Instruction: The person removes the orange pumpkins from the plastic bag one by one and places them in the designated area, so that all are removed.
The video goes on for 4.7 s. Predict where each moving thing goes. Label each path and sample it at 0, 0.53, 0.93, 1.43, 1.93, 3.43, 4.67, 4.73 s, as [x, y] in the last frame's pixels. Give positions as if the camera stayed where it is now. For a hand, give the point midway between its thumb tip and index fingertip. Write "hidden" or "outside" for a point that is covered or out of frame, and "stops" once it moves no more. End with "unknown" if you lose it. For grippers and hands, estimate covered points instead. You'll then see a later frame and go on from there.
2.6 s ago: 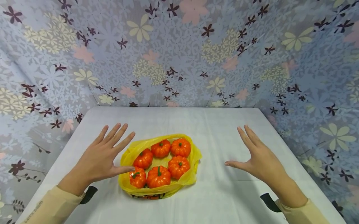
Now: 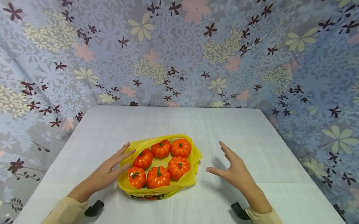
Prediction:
right hand: [217, 154] [212, 155] [207, 156] [200, 158] [192, 159] [182, 164] stops

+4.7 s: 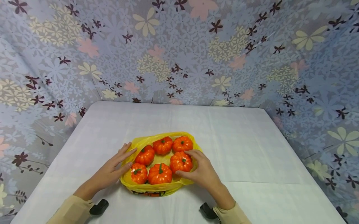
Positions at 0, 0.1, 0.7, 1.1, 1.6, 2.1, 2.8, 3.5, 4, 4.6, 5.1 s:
small orange pumpkin: [181, 163] [181, 162] [187, 157] [194, 152] [204, 148] [216, 147] [239, 148] [254, 151] [262, 154] stops
right hand: [184, 161] [184, 161] [190, 156] [197, 151] [208, 147] [219, 145] [242, 146] [259, 147] [267, 151] stops

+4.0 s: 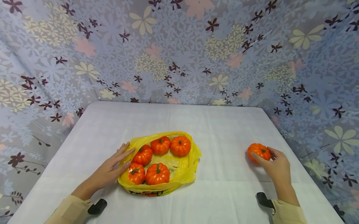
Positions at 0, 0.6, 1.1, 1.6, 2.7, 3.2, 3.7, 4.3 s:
right hand: [265, 150] [267, 150] [267, 150] [271, 149] [265, 144] [260, 142] [256, 141] [249, 142]

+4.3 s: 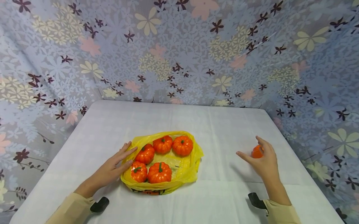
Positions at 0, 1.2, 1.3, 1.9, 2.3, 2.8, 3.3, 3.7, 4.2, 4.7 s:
right hand: [252, 143] [234, 145] [234, 145] [226, 147] [220, 146] [214, 145] [208, 145] [202, 146] [197, 146] [193, 145]

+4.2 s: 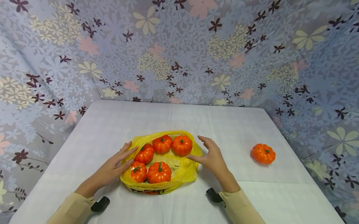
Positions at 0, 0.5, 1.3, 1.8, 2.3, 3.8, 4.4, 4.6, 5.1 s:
small orange pumpkin: [182, 146] [182, 146] [182, 146] [182, 146] [182, 146] [182, 144] [183, 142] [184, 140] [186, 140]
right hand: [197, 146] [192, 144] [188, 144] [188, 144] [187, 144] [187, 143] [188, 141] [189, 140] [191, 139]

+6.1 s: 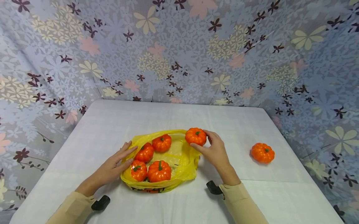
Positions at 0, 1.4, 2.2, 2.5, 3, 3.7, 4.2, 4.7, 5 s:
small orange pumpkin: [196, 138] [219, 142] [232, 147] [235, 149] [240, 150] stops
right hand: [201, 137] [223, 142] [237, 146] [240, 148] [244, 150] [244, 153] [249, 146] [243, 142] [240, 143]

